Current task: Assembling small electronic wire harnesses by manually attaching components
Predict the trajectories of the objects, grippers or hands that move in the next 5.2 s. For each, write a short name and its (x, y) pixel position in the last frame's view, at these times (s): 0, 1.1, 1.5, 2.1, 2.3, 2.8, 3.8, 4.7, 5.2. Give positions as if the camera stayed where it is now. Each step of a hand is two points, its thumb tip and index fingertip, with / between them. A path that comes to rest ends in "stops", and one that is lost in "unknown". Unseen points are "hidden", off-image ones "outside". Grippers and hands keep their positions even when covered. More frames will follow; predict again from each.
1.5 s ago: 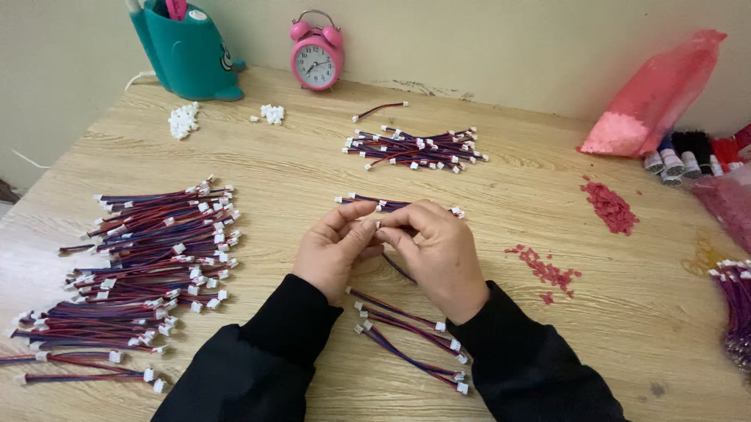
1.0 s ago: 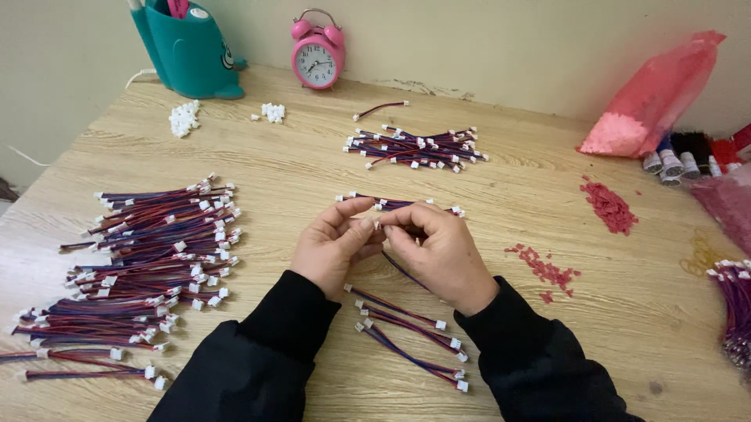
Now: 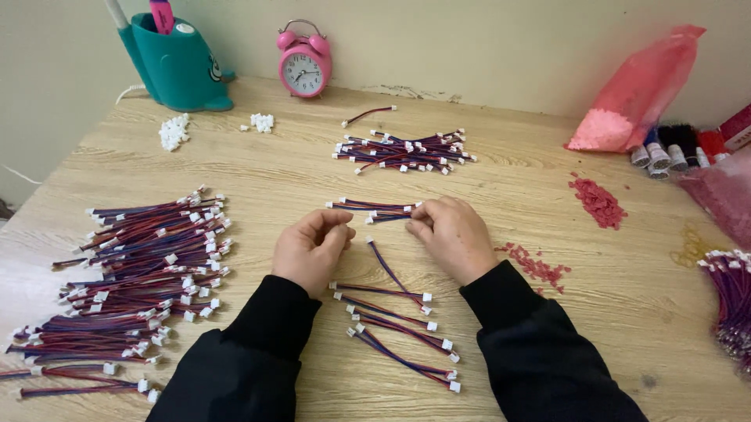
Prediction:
red and blue wire harness with white connectors: (393, 218) (392, 222) (396, 224) (407, 231) (390, 222) (399, 216) (401, 215) (405, 219) (407, 220)
left hand: (344, 227)/(351, 216) (367, 224)/(360, 198) (369, 224)/(375, 216) (372, 227)/(380, 220) (359, 220)/(361, 211) (356, 218)/(360, 209) (359, 218)/(363, 209) (363, 220)/(367, 211) (366, 220)/(370, 211)
right hand: (411, 226)/(414, 218) (409, 217)/(419, 215) (413, 231)/(420, 228) (423, 236)/(422, 234) (416, 242)/(418, 239) (467, 248)/(462, 235) (488, 247)/(489, 247) (480, 231)/(478, 231) (473, 236)/(479, 243)

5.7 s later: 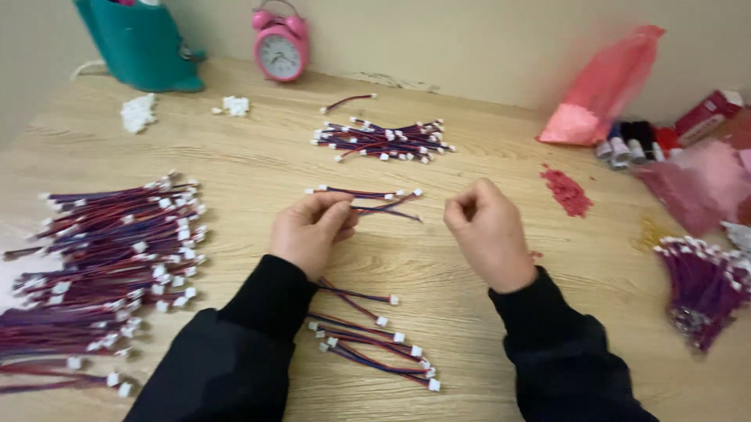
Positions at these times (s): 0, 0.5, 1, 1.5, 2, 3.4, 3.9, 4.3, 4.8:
red and blue wire harness with white connectors: (385, 210) (355, 200) (361, 209) (369, 212) (379, 216) (366, 270) stops
red and blue wire harness with white connectors: (386, 205) hidden hidden hidden hidden (378, 219) (375, 217) (376, 215) (370, 209)
left hand: (348, 207)/(349, 198) (343, 203)/(339, 190) (347, 207)/(342, 193) (350, 207)/(344, 194) (351, 208)/(346, 193) (342, 219)/(347, 211) stops
right hand: (451, 207)/(457, 207) (360, 204)/(356, 194) (352, 208)/(352, 201) (349, 214)/(352, 214) (362, 214)/(356, 203) (474, 209)/(460, 202) (485, 238)/(471, 230) (464, 241)/(465, 238) (433, 207)/(442, 213)

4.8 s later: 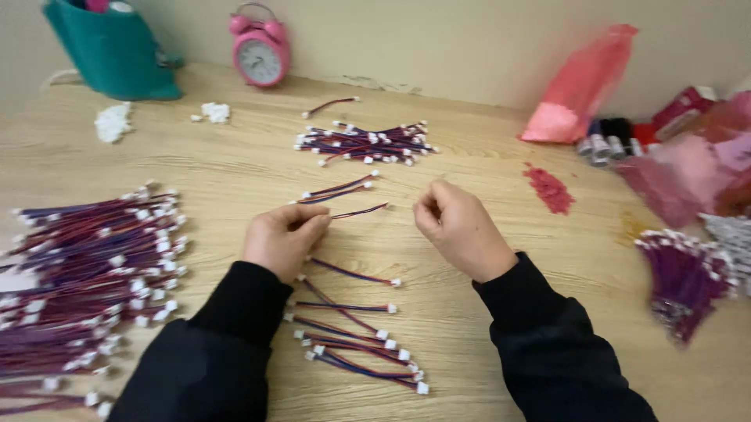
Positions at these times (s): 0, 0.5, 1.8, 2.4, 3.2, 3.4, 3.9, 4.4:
red and blue wire harness with white connectors: (354, 212) (333, 212) (351, 219) (350, 220) (346, 269) stops
red and blue wire harness with white connectors: (334, 195) (334, 195) (334, 195) (334, 195) (337, 201) (343, 204) (363, 209) (360, 214)
left hand: (330, 225)/(329, 217) (321, 212)/(325, 204) (326, 213)/(322, 192) (330, 216)/(328, 191) (290, 209)/(293, 190) (304, 205)/(300, 190) (314, 210)/(315, 198) (313, 208)/(323, 208)
right hand: (415, 209)/(425, 214) (334, 220)/(326, 200) (326, 221)/(323, 215) (337, 221)/(330, 214) (357, 201)/(366, 200) (365, 207)/(377, 207) (380, 211)/(378, 209) (383, 212)/(377, 211)

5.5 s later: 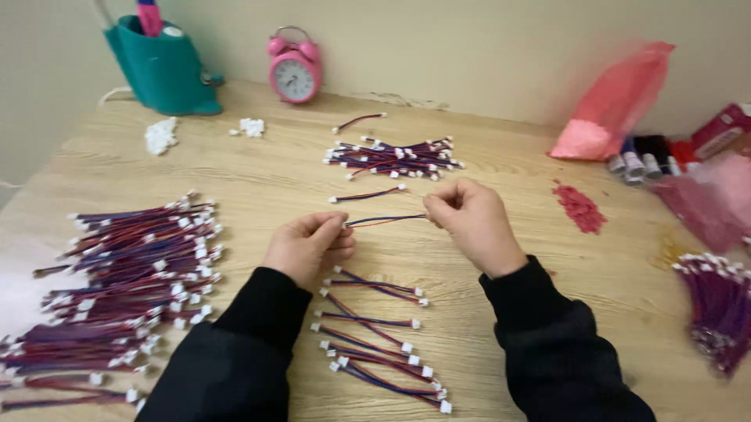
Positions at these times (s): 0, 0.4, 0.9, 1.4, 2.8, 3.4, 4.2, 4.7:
red and blue wire harness with white connectors: (387, 218) (367, 219) (378, 229) (384, 234) (375, 277) stops
red and blue wire harness with white connectors: (368, 196) (368, 196) (368, 196) (368, 196) (365, 195) (374, 229) (376, 224) (378, 231)
left hand: (342, 220)/(344, 217) (340, 219)/(346, 215) (353, 224)/(356, 219) (356, 227)/(351, 213) (341, 217)/(344, 215) (348, 226)/(349, 217) (337, 221)/(338, 222) (339, 222)/(338, 222)
right hand: (428, 202)/(433, 201) (372, 224)/(374, 213) (358, 233)/(363, 226) (359, 235)/(365, 228) (372, 202)/(371, 186) (383, 231)/(397, 230) (505, 246)/(507, 249) (497, 232)/(504, 240)

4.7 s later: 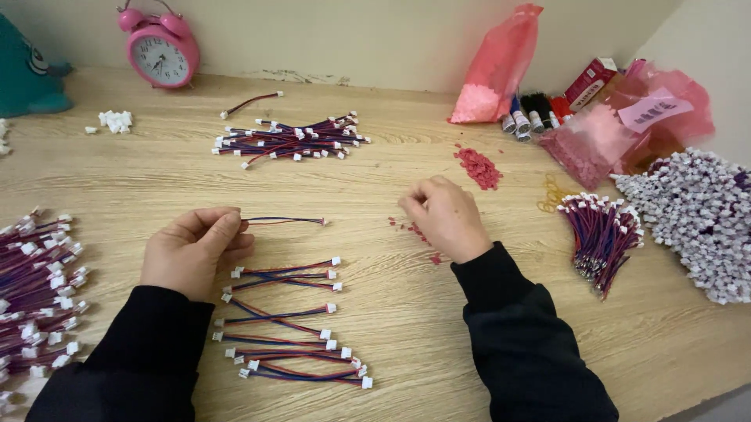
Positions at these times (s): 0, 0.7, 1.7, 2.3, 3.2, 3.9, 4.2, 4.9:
red and blue wire harness with white connectors: (282, 219) (285, 225) (257, 214) (265, 215) (266, 214) (252, 217) (258, 223) (277, 271)
left hand: (234, 217)/(234, 216) (239, 216)/(237, 214) (232, 209)/(227, 204) (235, 214)/(230, 202) (237, 213)/(228, 200) (235, 211)/(227, 194) (247, 216)/(238, 198) (237, 210)/(244, 208)
right hand: (403, 201)/(411, 208) (389, 216)/(395, 219) (239, 217)/(232, 214) (238, 221)/(240, 212) (237, 222)/(238, 209) (247, 222)/(238, 214) (247, 227)/(243, 219) (256, 154)/(254, 153)

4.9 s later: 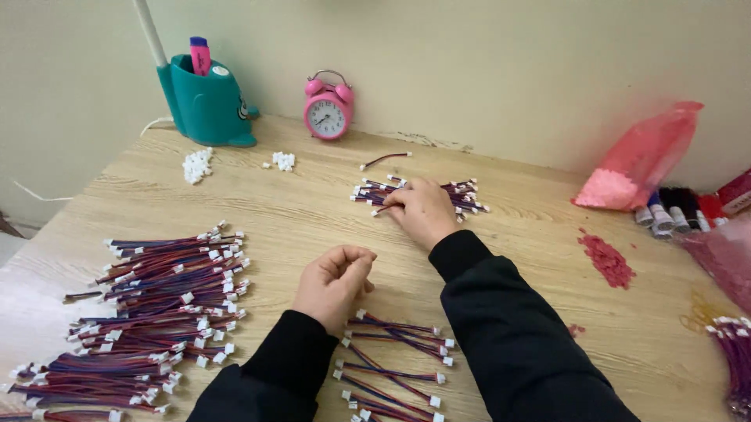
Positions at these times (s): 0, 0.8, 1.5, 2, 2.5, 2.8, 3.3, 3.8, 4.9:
red and blue wire harness with white connectors: (393, 206) (401, 264) (404, 265) (384, 261) (389, 263) (390, 267) (395, 269) (392, 273) hidden
left hand: (369, 258)/(374, 256) (366, 258)/(367, 249) (371, 262)/(372, 252) (373, 261)/(372, 251) (373, 262)/(370, 246) (375, 264)/(371, 248) (376, 267)/(370, 247) (372, 264)/(366, 243) (379, 272)/(384, 262)
right hand: (388, 208)/(386, 206) (484, 251)/(481, 245) (476, 262)/(480, 258) (396, 261)/(391, 256) (392, 266)/(386, 258) (387, 270)/(381, 265) (381, 273)/(384, 268) (390, 270)/(382, 265) (418, 214)/(418, 206)

